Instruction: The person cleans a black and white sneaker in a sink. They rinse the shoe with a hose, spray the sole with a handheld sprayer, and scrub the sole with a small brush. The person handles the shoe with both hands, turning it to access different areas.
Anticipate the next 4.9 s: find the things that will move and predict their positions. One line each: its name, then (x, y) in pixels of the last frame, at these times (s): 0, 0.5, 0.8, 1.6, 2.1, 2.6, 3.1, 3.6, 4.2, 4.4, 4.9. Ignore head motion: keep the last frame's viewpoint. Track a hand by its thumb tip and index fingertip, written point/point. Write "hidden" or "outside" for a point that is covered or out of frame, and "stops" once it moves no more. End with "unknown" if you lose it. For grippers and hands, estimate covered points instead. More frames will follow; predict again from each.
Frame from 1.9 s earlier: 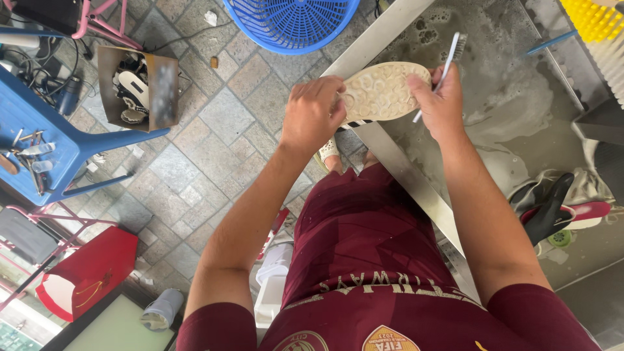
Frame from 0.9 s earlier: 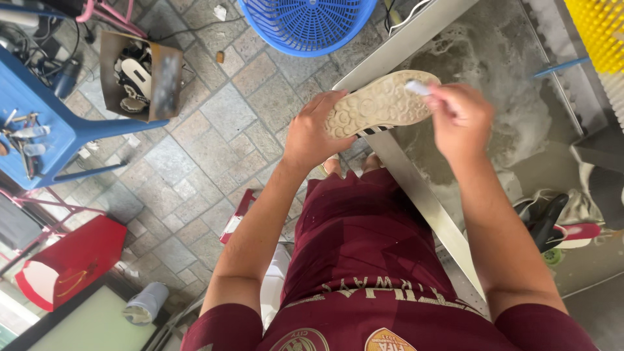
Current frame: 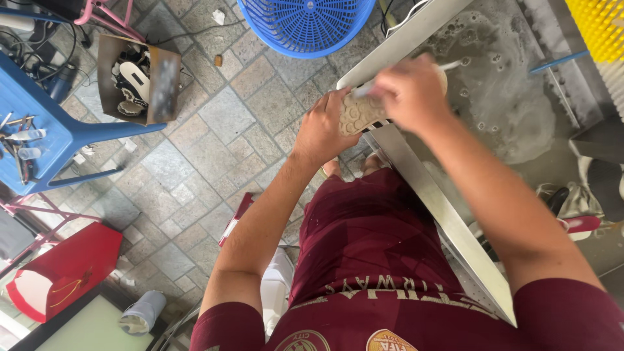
black sneaker with white stripes: (380, 103) (380, 100) (380, 96) (384, 96) (390, 98) (392, 98) (391, 94) (391, 91) stops
small white brush: (406, 79) (440, 74) (400, 100) (431, 91) (504, 103) (459, 123) (421, 133) (407, 134) (423, 138) (397, 137) (404, 130)
left hand: (358, 133)/(347, 87) (358, 136)/(344, 86) (359, 137)/(348, 85) (363, 139)/(358, 85) (363, 139)/(358, 84) (369, 145)/(357, 88) (380, 141)/(365, 88) stops
right hand: (376, 88)/(383, 91) (399, 81)/(413, 85) (367, 111)/(383, 109) (383, 108)/(403, 111) (477, 93)/(486, 100) (453, 124)/(458, 126) (378, 126)/(399, 131) (371, 127)/(391, 135) (384, 125)/(402, 136) (369, 128)/(384, 137) (371, 125)/(390, 133)

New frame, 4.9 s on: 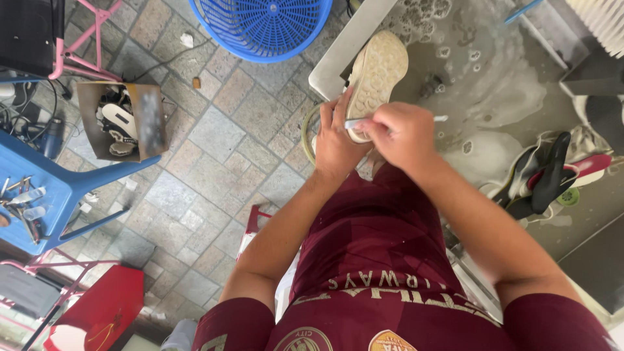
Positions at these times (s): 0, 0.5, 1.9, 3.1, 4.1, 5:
small white brush: (395, 121) (418, 123) (414, 126) (416, 115) (437, 74) (479, 126)
right hand: (362, 123)/(382, 126) (375, 126)/(393, 129) (378, 131)/(407, 134) (379, 119)/(405, 121) (386, 76)/(414, 88) (475, 129)/(481, 129)

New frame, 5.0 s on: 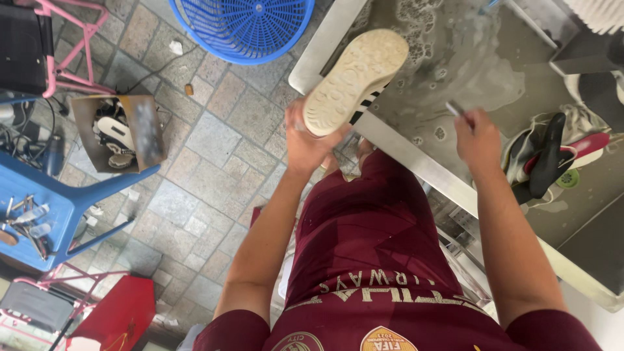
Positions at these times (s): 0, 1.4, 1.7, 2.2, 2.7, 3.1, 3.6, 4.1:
black sneaker with white stripes: (355, 82) (374, 93) (372, 93) (383, 91) (460, 93) (454, 99) (428, 76) (355, 28)
left hand: (346, 126)/(318, 92) (327, 120)/(332, 106) (329, 121)/(333, 109) (350, 114)/(344, 103) (345, 94)/(353, 69) (312, 62)/(313, 45) (353, 92)/(354, 75) (328, 60)/(326, 16)
right hand: (458, 120)/(465, 119) outside outside (364, 113)/(354, 121) (419, 123)/(423, 135) (423, 121)/(427, 123) (415, 96)/(408, 94) (441, 103)/(446, 86)

